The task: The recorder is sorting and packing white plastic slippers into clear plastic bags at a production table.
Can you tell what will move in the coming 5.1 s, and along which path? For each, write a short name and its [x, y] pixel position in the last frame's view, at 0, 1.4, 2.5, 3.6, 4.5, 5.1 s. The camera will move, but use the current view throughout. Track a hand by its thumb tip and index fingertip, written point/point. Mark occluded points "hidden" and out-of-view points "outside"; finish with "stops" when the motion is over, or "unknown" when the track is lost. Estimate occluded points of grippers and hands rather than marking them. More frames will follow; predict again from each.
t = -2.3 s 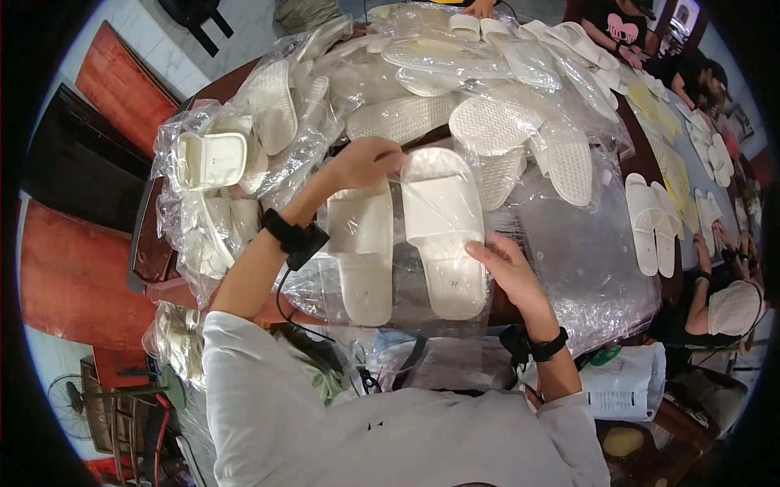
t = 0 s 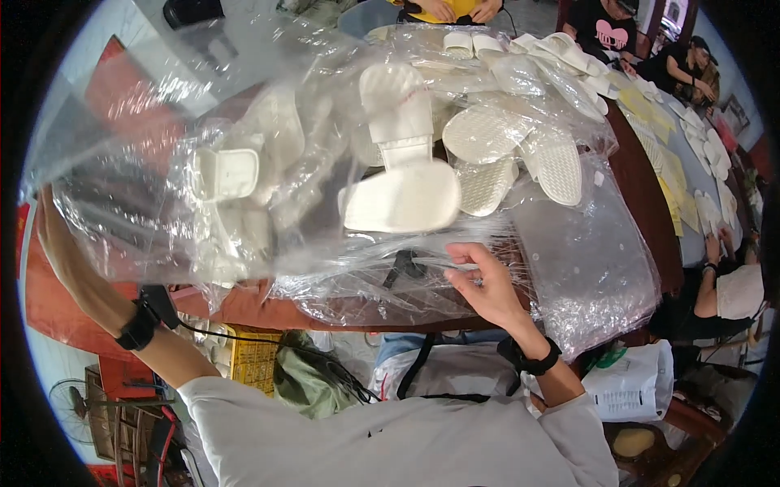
clear plastic bag: [201, 158] [415, 290] [437, 294] [459, 281] [435, 291] [456, 286]
left hand: [63, 175]/[72, 164] [335, 189]/[337, 188] [368, 217]/[365, 218] [345, 211]/[350, 212] [332, 221]/[336, 222] [336, 221]/[339, 224]
right hand: [450, 273]/[452, 250] [509, 326]/[510, 321] [520, 216]/[515, 223] [557, 282]/[563, 273] [482, 374]/[477, 366] [565, 342]/[563, 344]

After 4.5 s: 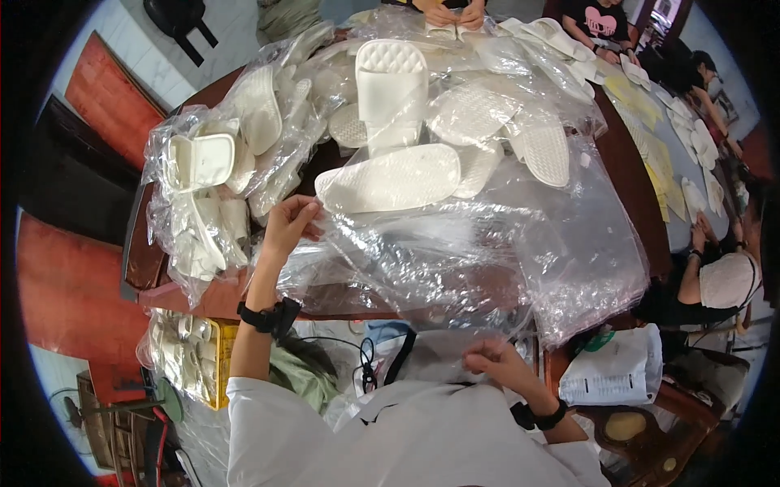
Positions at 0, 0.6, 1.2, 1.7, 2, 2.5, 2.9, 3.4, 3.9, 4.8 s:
clear plastic bag: [420, 274] [463, 269] [599, 298] [579, 275] [578, 255] [575, 238] [571, 239] [573, 244] [575, 233] [575, 233]
left hand: [314, 203]/[318, 205] [317, 204]/[320, 206] [491, 256]/[487, 255] [492, 222]/[487, 222] [508, 236]/[511, 210] [534, 229]/[520, 191] [534, 221]/[502, 194] [539, 219]/[504, 187] [527, 241]/[511, 201] [395, 209]/[379, 142]
right hand: [471, 359]/[465, 351] [555, 325]/[553, 328] [640, 345]/[653, 337] [579, 247]/[593, 212] [555, 221]/[567, 193] [553, 191]/[563, 160] [549, 184]/[556, 153] [565, 188]/[575, 157] [567, 244]/[579, 210] [434, 204]/[451, 173]

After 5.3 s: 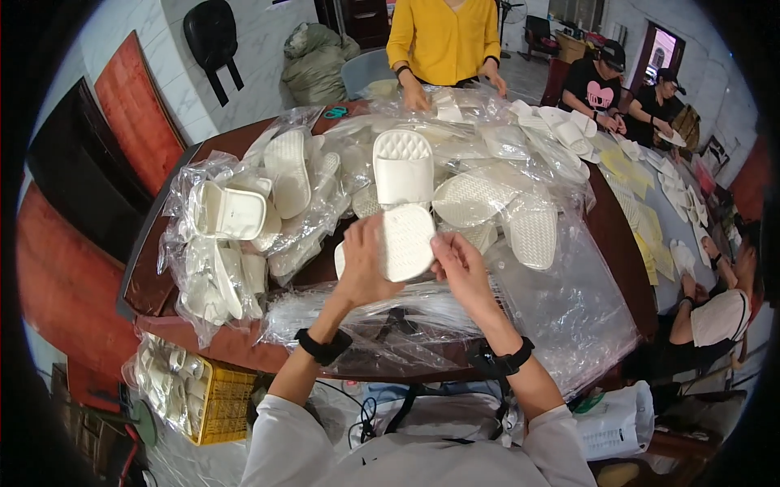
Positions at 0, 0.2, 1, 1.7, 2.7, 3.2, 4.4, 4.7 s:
white slide slipper: [397, 243] [344, 220] [361, 312] [376, 337] [377, 341] [377, 341] [372, 334] [383, 334]
white slide slipper: [403, 173] [403, 173] [422, 264] [444, 319] [438, 309] [438, 309] [435, 303] [431, 311]
left hand: [396, 276]/[377, 211] [353, 252]/[342, 213] [326, 288]/[350, 276] [358, 316]/[334, 286] [390, 289]/[391, 283] [400, 287]/[400, 283] [372, 341]/[358, 297] [381, 338]/[365, 296]
right hand: [437, 239]/[429, 242] [430, 217]/[415, 221] [450, 254]/[441, 257] [463, 334]/[455, 327] [428, 315]/[427, 308] [415, 284]/[417, 278] [435, 346]/[443, 324] [412, 337]/[418, 325]

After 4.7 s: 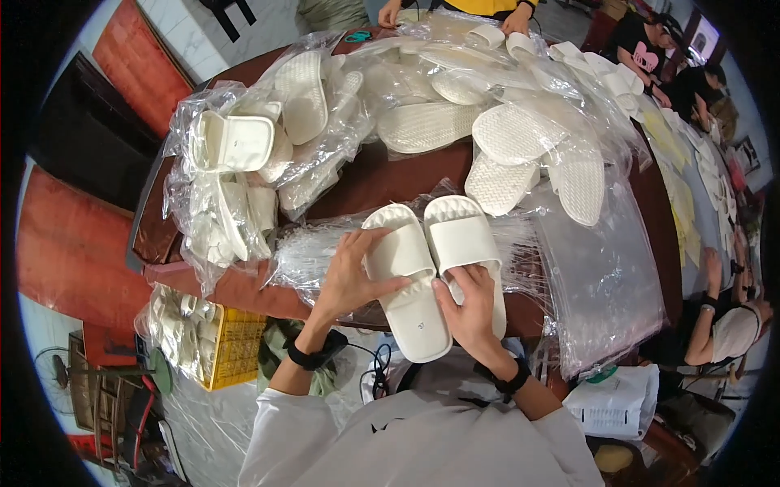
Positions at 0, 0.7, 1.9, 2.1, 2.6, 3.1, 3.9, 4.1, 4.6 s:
white slide slipper: [406, 280] [561, 309] [638, 249] [639, 253] stops
white slide slipper: [466, 258] [632, 283] [667, 251] [670, 254] [668, 262] stops
clear plastic bag: hidden [486, 65] [486, 65] [486, 65] [486, 65] [485, 64] [438, 232] [409, 245] [411, 247]
white slide slipper: hidden hidden [490, 63] [490, 63] [490, 63] [496, 62] [397, 196] [385, 220] [396, 233]
white slide slipper: hidden hidden hidden hidden hidden hidden [390, 287] [375, 290] [378, 288]
left hand: [402, 283]/[386, 234] [508, 310]/[512, 270] [531, 338]/[556, 324] [520, 340]/[544, 320] [449, 123]/[453, 86] [444, 72]/[455, 55] [309, 122]/[311, 113] [349, 179]/[346, 170] [323, 195]/[305, 180]
right hand: [438, 284]/[446, 270] [596, 311]/[599, 311] [658, 243]/[660, 250] [658, 252]/[662, 252] [527, 309]/[529, 297] [514, 314]/[513, 302] [504, 311]/[502, 300] [507, 335]/[504, 326] [515, 303]/[518, 295]

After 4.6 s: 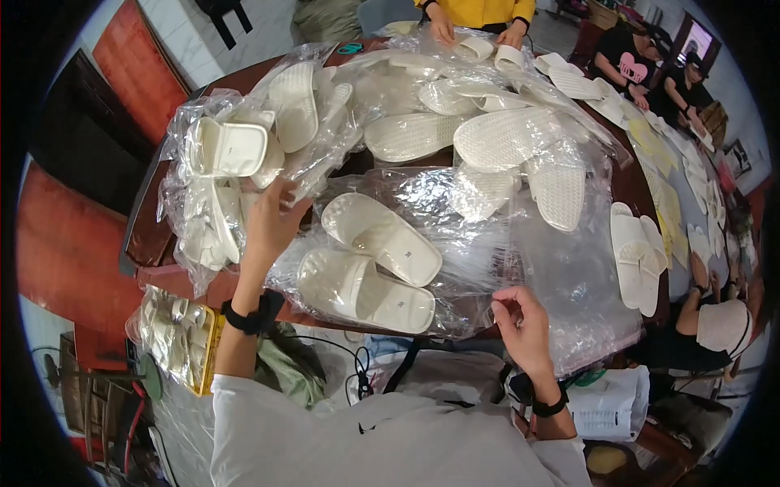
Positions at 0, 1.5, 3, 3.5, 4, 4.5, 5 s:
clear plastic bag: [396, 252] [352, 170] [331, 298] [432, 309] [456, 308] [464, 300] [446, 295]
white slide slipper: [381, 239] [409, 197] [415, 220] stops
white slide slipper: [364, 292] [333, 234] [371, 229] stops
left hand: [312, 202]/[296, 187] [253, 72]/[269, 67] [181, 175]/[191, 159] [322, 209]/[328, 204] [425, 271]/[435, 259] [416, 257]/[407, 249] [375, 223]/[373, 225]
right hand: [497, 305]/[501, 298] [452, 302]/[452, 285] [480, 316]/[483, 289] [540, 337]/[540, 328] [500, 265]/[495, 258] [555, 253]/[549, 264] [520, 322]/[513, 320]

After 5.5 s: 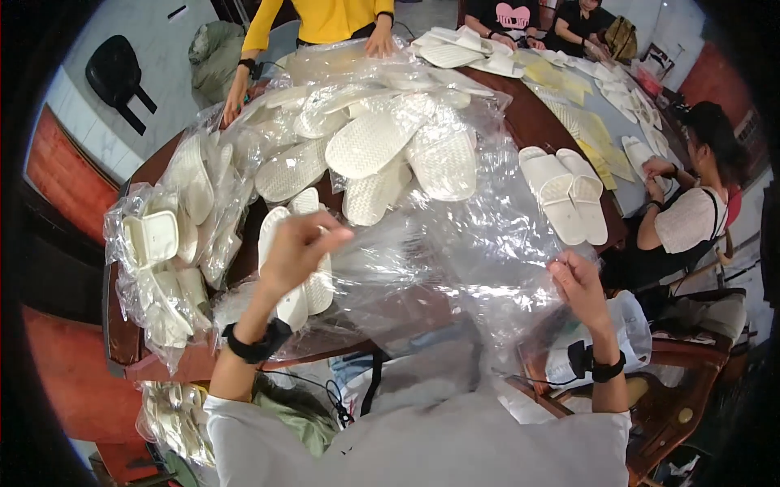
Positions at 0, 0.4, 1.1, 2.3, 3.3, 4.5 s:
white slide slipper: [552, 195] [552, 195] [549, 186] [545, 186] [538, 185] [524, 198]
clear plastic bag: [445, 292] [492, 281] [511, 256] [500, 271] [497, 255] [499, 260]
left hand: [344, 235]/[340, 239] [421, 231]/[405, 228] [480, 253]/[465, 214] [470, 243]/[453, 205] [502, 245]/[495, 202] [306, 299]/[269, 279]
right hand: [554, 265]/[552, 273] [563, 258]/[568, 267] [554, 229]/[563, 212] [550, 221]/[562, 204] [559, 235]/[557, 211] [326, 294]/[337, 274]

